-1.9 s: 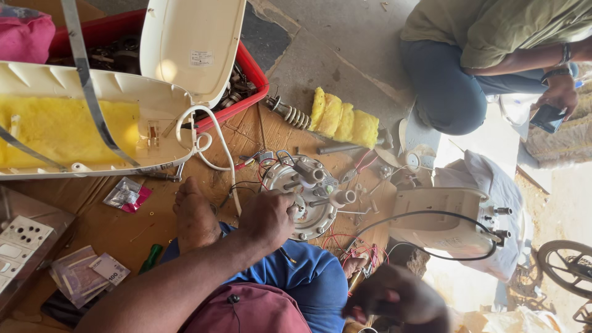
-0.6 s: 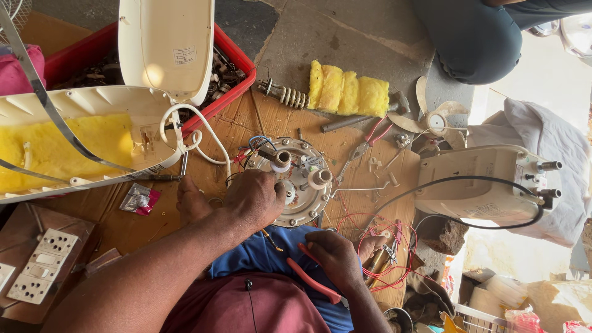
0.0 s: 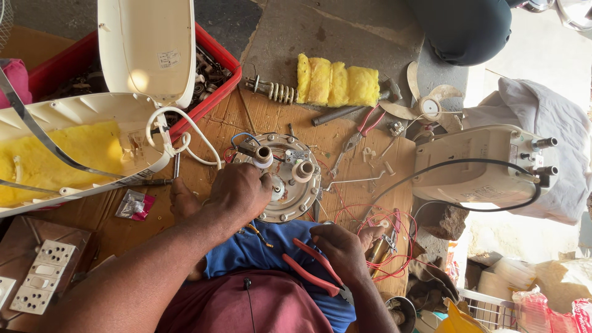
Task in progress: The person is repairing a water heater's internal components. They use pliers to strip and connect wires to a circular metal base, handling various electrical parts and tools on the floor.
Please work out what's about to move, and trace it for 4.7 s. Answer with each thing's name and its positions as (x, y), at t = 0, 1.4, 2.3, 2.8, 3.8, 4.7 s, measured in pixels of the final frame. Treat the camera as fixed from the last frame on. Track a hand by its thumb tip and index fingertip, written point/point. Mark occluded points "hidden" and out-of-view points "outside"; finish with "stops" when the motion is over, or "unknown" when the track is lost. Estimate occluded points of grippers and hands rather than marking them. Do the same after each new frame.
left hand: (270, 177)/(255, 187) (265, 175)/(253, 188) (264, 188)/(263, 195) (268, 186)/(263, 199) (271, 186)/(264, 198) (279, 184)/(280, 185)
right hand: (317, 239)/(313, 231) (281, 205)/(279, 203) (280, 204)/(284, 203) (278, 205)/(280, 206) (280, 202)/(283, 192) (289, 195)/(288, 200)

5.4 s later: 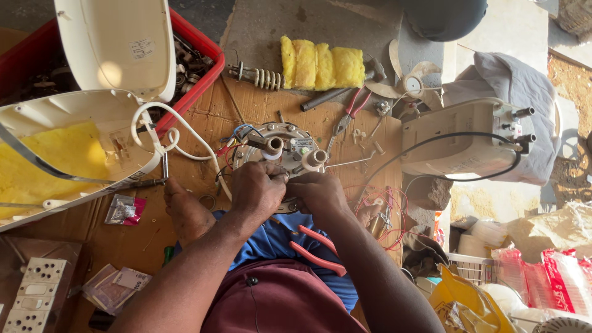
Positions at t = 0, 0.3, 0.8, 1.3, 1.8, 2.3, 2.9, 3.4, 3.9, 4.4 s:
yellow wire with connectors: (279, 223) (282, 223) hidden hidden hidden (305, 195) (298, 207) (306, 204) (305, 201) (304, 199)
left hand: (286, 176)/(286, 173) (283, 175)/(282, 174) (283, 179)/(284, 172) (276, 186)/(291, 172) (277, 185)/(291, 174) (293, 177)/(293, 171) (282, 175)/(281, 177) (286, 187)/(284, 175) (280, 180)/(285, 175) (284, 181)/(278, 167)
right hand: (287, 188)/(287, 187) (286, 188)/(287, 188) (285, 189)/(286, 191) (286, 190)/(286, 188) (289, 190)/(288, 191) (307, 236)/(300, 212) (317, 212)/(311, 203) (319, 198)/(314, 195) stops

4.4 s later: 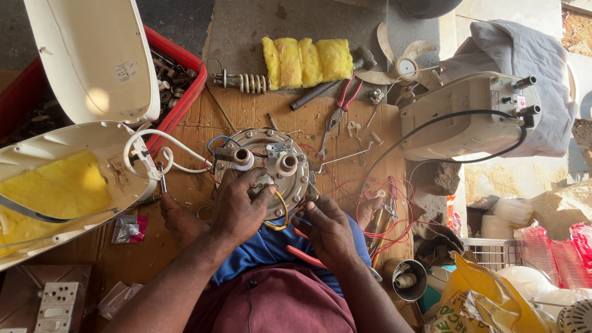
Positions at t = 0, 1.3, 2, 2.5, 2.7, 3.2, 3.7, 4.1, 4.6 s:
large red-handled pliers: (312, 253) (312, 253) (312, 253) (312, 253) (312, 253) (312, 253) (326, 254) (355, 242) (418, 204)
yellow wire with connectors: (283, 213) (298, 183) (298, 204) (307, 189) (307, 194) (292, 209) (292, 206) (290, 214) (287, 215)
left hand: (272, 190)/(264, 177) (273, 188)/(268, 180) (271, 187)/(265, 181) (270, 190)/(271, 184) (274, 195)/(265, 181) (268, 189)/(272, 182) (276, 190)/(265, 182) (268, 205)/(261, 186) (277, 209)/(269, 197)
right hand: (314, 205)/(307, 197) (313, 195)/(318, 189) (298, 238)/(299, 218) (311, 207)/(307, 197) (309, 217)/(309, 204) (304, 244)/(302, 225) (308, 267)/(308, 243) (338, 234)/(347, 247) (475, 205)/(474, 173)

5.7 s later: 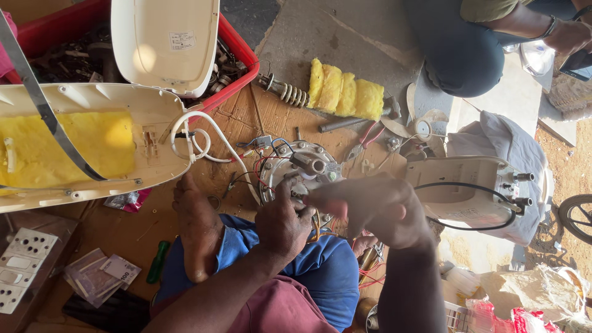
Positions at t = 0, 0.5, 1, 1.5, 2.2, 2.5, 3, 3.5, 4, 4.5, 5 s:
large red-handled pliers: (338, 203) (374, 186) (344, 184) (329, 192) (336, 183) (340, 188) (339, 183) (326, 190) (330, 200) (329, 191) (318, 203)
yellow wire with connectors: (316, 228) (318, 221) (319, 226) (322, 224) stops
left hand: (312, 210)/(296, 178) (313, 207)/(299, 193) (314, 208)/(301, 191) (315, 205)/(301, 190) (320, 205)/(302, 191) (320, 204)/(302, 190) (319, 204)/(299, 191) stops
right hand: (372, 213)/(341, 223) (398, 208)/(397, 178) (357, 189)/(355, 168) (359, 181)/(354, 162) (398, 199)/(383, 210) (400, 202)/(381, 220) (431, 190)/(381, 203) (408, 214)/(369, 224) (352, 193)/(358, 189) (376, 221)/(372, 212) (377, 204)/(351, 183)

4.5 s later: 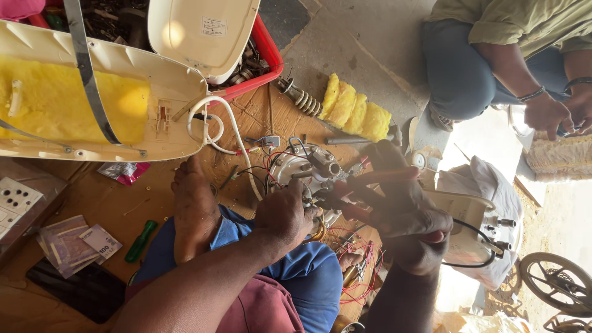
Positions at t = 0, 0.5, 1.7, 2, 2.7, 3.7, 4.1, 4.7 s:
large red-handled pliers: (364, 196) (348, 206) (352, 194) (354, 200) (350, 200) (369, 195) (355, 191) (360, 197)
right hand: (393, 235)/(391, 225) (397, 219)/(371, 194) (442, 225)/(388, 252) (445, 225)/(393, 247) (427, 231)/(376, 233) (401, 210)/(378, 189) (416, 223)/(378, 222) (376, 213)/(386, 169)

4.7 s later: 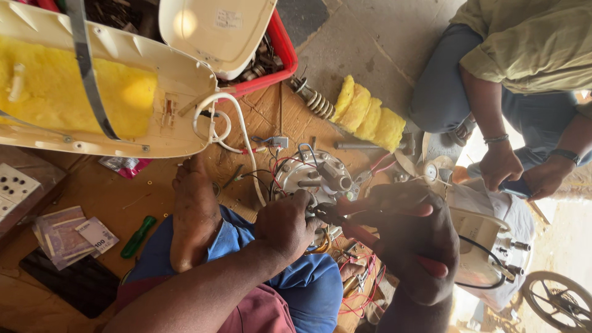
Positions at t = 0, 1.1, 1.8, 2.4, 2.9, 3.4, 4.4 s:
right hand: (381, 239)/(396, 193) (397, 234)/(432, 188) (398, 240)/(432, 195) (447, 274)/(408, 207) (425, 227)/(437, 186) (424, 242)/(389, 180) (430, 260)/(392, 197)

